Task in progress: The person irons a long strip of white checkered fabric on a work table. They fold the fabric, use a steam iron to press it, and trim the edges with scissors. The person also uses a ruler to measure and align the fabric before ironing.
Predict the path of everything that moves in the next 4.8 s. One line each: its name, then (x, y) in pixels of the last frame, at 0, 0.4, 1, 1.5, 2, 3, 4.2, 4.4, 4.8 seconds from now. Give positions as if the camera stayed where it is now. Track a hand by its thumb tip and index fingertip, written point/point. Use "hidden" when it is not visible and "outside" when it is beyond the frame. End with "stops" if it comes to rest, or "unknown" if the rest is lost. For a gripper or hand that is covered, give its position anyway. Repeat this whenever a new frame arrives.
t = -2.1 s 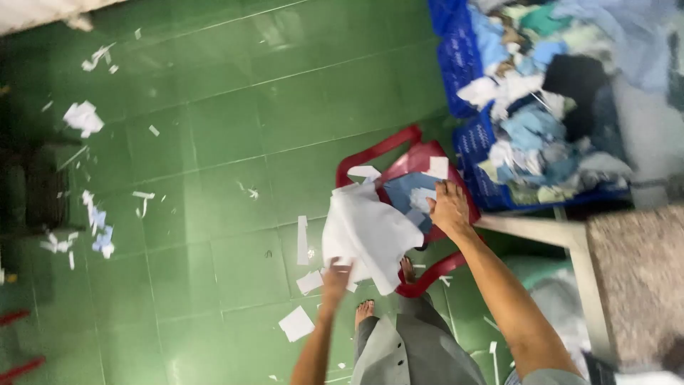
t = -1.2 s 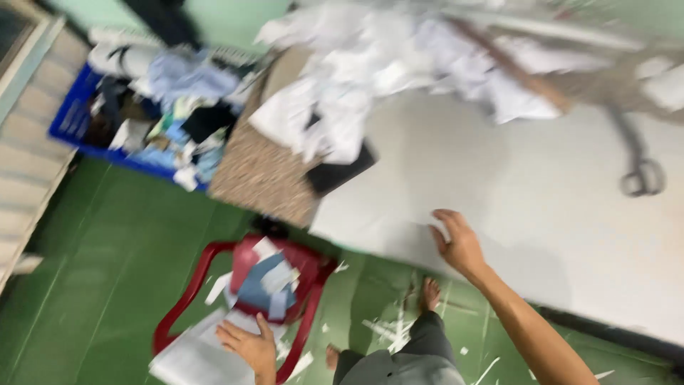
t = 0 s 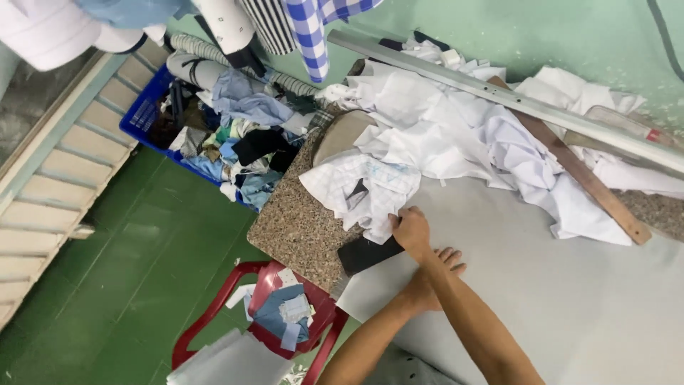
checkered fabric piece with blue markings: (361, 187) (502, 273) (568, 366) (589, 377) (509, 322) (562, 345) (523, 95) stops
long white checkered fabric strip: hidden hidden hidden hidden outside outside (505, 329) (579, 369) outside
black rectangular block: (370, 252) (370, 252) (370, 252) (370, 252) (370, 252) (370, 252) (370, 252) (386, 249) (462, 232)
left hand: (458, 299)/(470, 266) (452, 306)/(450, 277) (485, 315)/(486, 301) (528, 325)/(525, 329) (470, 233)/(467, 221) (448, 284)/(450, 284) (462, 361)/(468, 354) (396, 275)/(383, 237) (460, 247)/(470, 225)
right hand: (389, 215)/(397, 216) (619, 310)/(612, 331) outside outside outside outside (498, 360)/(507, 364) outside outside

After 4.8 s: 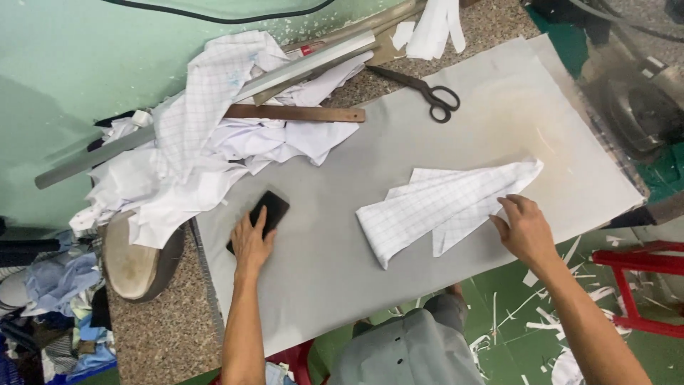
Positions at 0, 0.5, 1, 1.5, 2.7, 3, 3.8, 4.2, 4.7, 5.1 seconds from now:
long white checkered fabric strip: (449, 205) (437, 208) (436, 223) (406, 215) (398, 260) (413, 259) (434, 244) (415, 253) (389, 260) (389, 260)
black rectangular block: (260, 221) (245, 186) stops
left hand: (272, 231)/(264, 210) (407, 251)/(391, 234) (406, 237)/(397, 224) (227, 274)/(234, 265) (323, 301)/(293, 294) (330, 303)/(303, 295) (358, 242)/(325, 227) (322, 302)/(292, 293) (295, 314)/(268, 310) (445, 241)/(410, 228)
right hand: (496, 217)/(499, 198) (496, 191)/(494, 189) (490, 202)/(486, 209) (570, 171)/(561, 150) (514, 229)/(528, 203) (516, 247)/(518, 218) (527, 228)/(539, 198) (514, 244)/(524, 214) (553, 218)/(569, 195) outside

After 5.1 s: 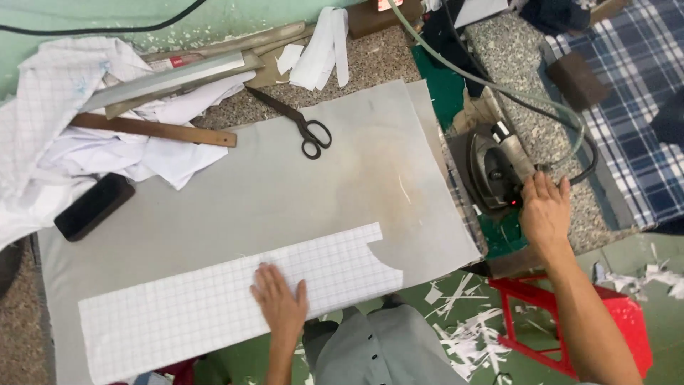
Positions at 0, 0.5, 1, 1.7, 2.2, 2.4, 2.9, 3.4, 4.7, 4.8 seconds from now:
steam iron: (497, 169) (501, 166) (410, 221) (99, 310) (93, 305) (147, 303) (310, 259) (382, 218) (494, 164) (494, 164)
left hand: (302, 280)/(269, 264) (416, 288)/(401, 256) (279, 302)/(255, 281) (77, 360)/(38, 361) (76, 359)/(38, 360) (80, 353)/(38, 356) (178, 294)/(152, 275) (177, 294)/(153, 277) (332, 254)/(299, 243) (362, 244)/(327, 235)
right hand: (529, 193)/(530, 177) (497, 147)/(507, 146) (406, 225)/(408, 197) (51, 344)/(64, 320) (33, 331)/(55, 310) (93, 322)/(112, 310) (267, 254)/(293, 248) (351, 209)/(373, 200) (423, 132)/(422, 113) (353, 143)/(347, 133)

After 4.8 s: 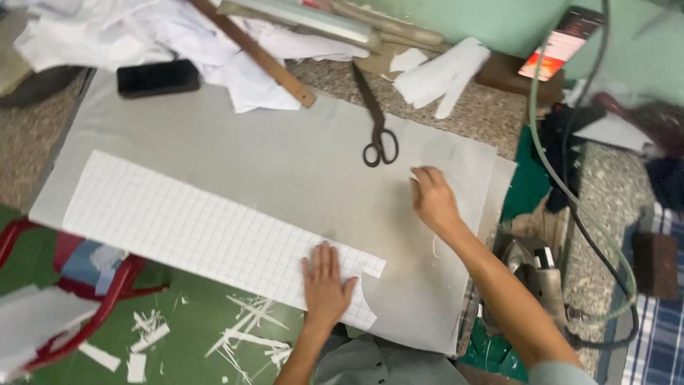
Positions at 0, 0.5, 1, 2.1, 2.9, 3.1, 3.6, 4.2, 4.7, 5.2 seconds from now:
large dark scissors: (376, 119) (399, 144) (455, 280) (388, 259) (291, 239) (289, 231) (255, 218) (222, 203) (279, 163) (343, 151)
left hand: (358, 275)/(333, 246) (384, 315)/(360, 296) (398, 289)/(361, 276) (399, 290)/(363, 277) (397, 293)/(361, 282) (380, 316)/(345, 307) (244, 378)/outside (153, 212)/(120, 194) (155, 201)/(129, 182) (212, 210)/(213, 188)
right hand: (413, 182)/(413, 169) (407, 171)/(418, 147) (489, 294)/(480, 293) (411, 267)/(418, 263) (302, 256)/(330, 254) (301, 243)/(324, 249) (265, 228)/(297, 232) (225, 220)/(256, 226) (266, 199)/(291, 187) (355, 185)/(352, 159)

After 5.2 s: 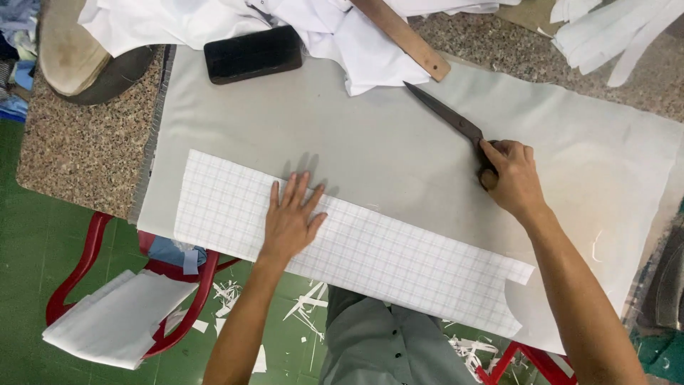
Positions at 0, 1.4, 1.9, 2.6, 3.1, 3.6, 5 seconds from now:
wooden ruler: (401, 37) (401, 37) (401, 37) (401, 37) (401, 37) (401, 37) (280, 227)
left hand: (328, 213)/(324, 187) (292, 178)/(287, 144) (369, 231)/(350, 197) (401, 311)/(403, 276) (495, 312)/(486, 281) (505, 313)/(493, 279) (267, 220)/(273, 208)
right hand: (486, 173)/(484, 143) (530, 293)/(569, 273) outside (545, 297)/(545, 268) (536, 296)/(534, 269) (530, 298)/(527, 270) (355, 210)/(380, 227)

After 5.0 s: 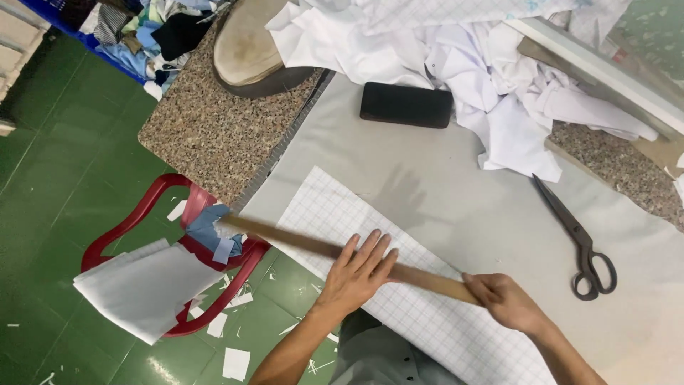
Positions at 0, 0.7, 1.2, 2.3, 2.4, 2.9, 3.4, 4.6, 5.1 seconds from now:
wooden ruler: (358, 258) (346, 302) outside outside outside outside (505, 270) (517, 250) (517, 250)
left hand: (382, 260)/(395, 251) (357, 296)/(356, 282) outside outside outside outside (512, 290)/(517, 286) (560, 365)/(571, 355) outside/(571, 370)
right hand: (462, 276)/(487, 302) (533, 306)/(526, 298) outside outside/(589, 384) outside/(589, 384) outside/(591, 384) outside/(601, 372) (589, 384)/(587, 382) outside

